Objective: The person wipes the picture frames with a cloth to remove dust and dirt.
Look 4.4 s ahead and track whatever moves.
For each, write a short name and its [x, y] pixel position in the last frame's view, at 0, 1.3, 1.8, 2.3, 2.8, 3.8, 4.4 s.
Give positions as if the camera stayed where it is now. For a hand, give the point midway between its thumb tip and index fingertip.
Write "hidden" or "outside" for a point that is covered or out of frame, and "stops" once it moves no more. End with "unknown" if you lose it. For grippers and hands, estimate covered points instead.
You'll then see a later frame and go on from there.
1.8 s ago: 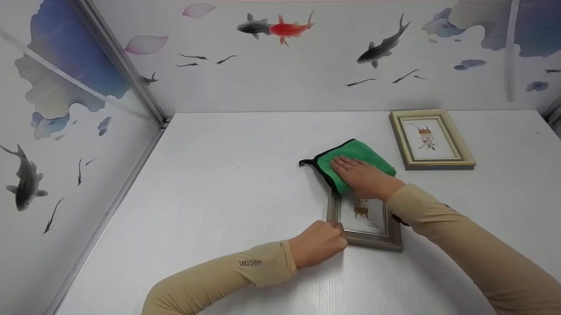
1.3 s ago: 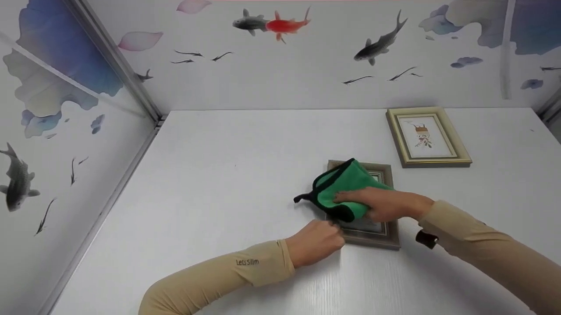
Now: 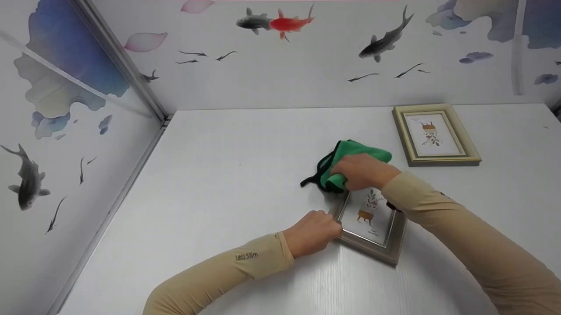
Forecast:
green cloth with black trim: [349, 163] [361, 158] [397, 155] [440, 157] [449, 163] [480, 156] [490, 151]
gray-brown picture frame: [370, 215] [370, 213] [370, 210] [342, 197] [318, 162] [297, 138] [297, 138]
left hand: [331, 233] [337, 232] [335, 234] [319, 223] [301, 186] [315, 162] [417, 164]
right hand: [350, 183] [357, 169] [403, 147] [450, 137] [461, 145] [498, 141] [511, 133]

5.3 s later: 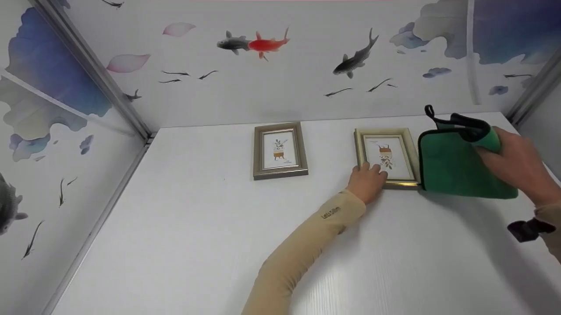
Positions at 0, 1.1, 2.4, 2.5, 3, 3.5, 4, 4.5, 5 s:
green cloth with black trim: [459, 163] [416, 147] [338, 168] [341, 168] [380, 169] [347, 167] [344, 176] [391, 174] [383, 179]
gold picture frame: [387, 158] [359, 204] [358, 214] stops
left hand: [383, 179] [353, 232] [356, 247] stops
right hand: [479, 145] [425, 135] [338, 177] [343, 177] [372, 178] [341, 179] [343, 192] [386, 184] [369, 195]

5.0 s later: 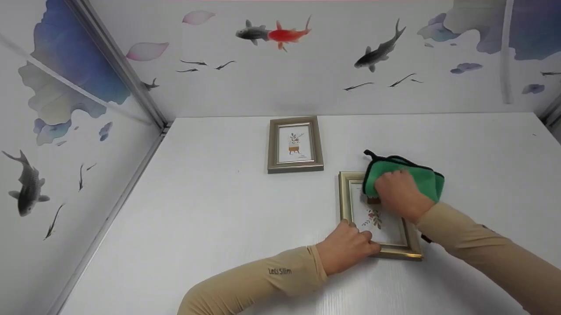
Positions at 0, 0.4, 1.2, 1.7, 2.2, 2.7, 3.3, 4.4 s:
green cloth with black trim: [403, 179] [360, 178] [396, 172] [405, 177] [416, 206] [423, 224] [407, 179] [434, 239]
right hand: [387, 195] [356, 190] [400, 183] [401, 175] [414, 209] [418, 223] [405, 175] [431, 240]

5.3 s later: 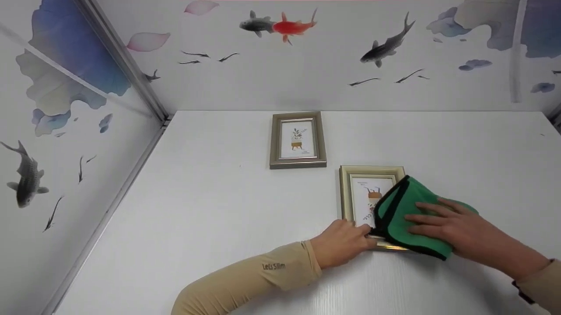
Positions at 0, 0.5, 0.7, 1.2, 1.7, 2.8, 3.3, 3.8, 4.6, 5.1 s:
green cloth with black trim: [419, 217] [408, 173] [409, 176] [419, 215] [413, 211] [376, 176] [384, 182] [408, 199] [390, 201] [413, 216]
right hand: [424, 233] [408, 185] [408, 189] [425, 236] [415, 226] [365, 188] [385, 199] [395, 215] [388, 220] [397, 230]

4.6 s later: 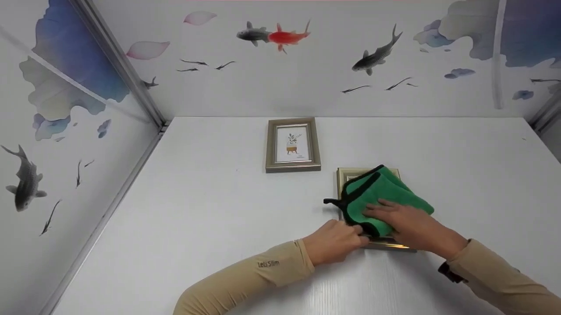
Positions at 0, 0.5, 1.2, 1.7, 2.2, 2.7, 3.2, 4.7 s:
green cloth with black trim: [382, 202] [404, 216] [401, 208] [370, 213] [400, 211] [383, 227] [358, 230] [440, 233]
left hand: [360, 243] [361, 238] [347, 171] [343, 174] [347, 174] [347, 175] [347, 175] [341, 166]
right hand: [380, 220] [390, 230] [392, 227] [369, 233] [387, 233] [369, 244] [361, 249] [424, 246]

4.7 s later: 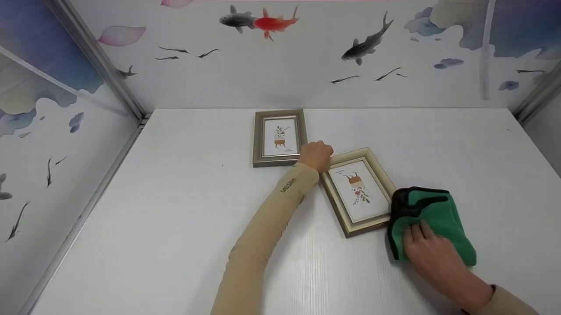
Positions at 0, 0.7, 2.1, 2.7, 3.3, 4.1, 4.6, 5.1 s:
green cloth with black trim: [430, 225] [362, 248] [362, 228] [343, 189] [362, 229] [348, 203] [345, 180] [342, 176]
gold picture frame: [360, 191] [361, 191] [362, 191] [362, 190] [361, 190] [363, 186] [361, 176] [366, 180]
left hand: [331, 159] [331, 159] [332, 157] [332, 157] [330, 158] [329, 163] [346, 215] unknown
right hand: [414, 239] [351, 268] [343, 238] [326, 199] [342, 240] [336, 212] [333, 196] [342, 190]

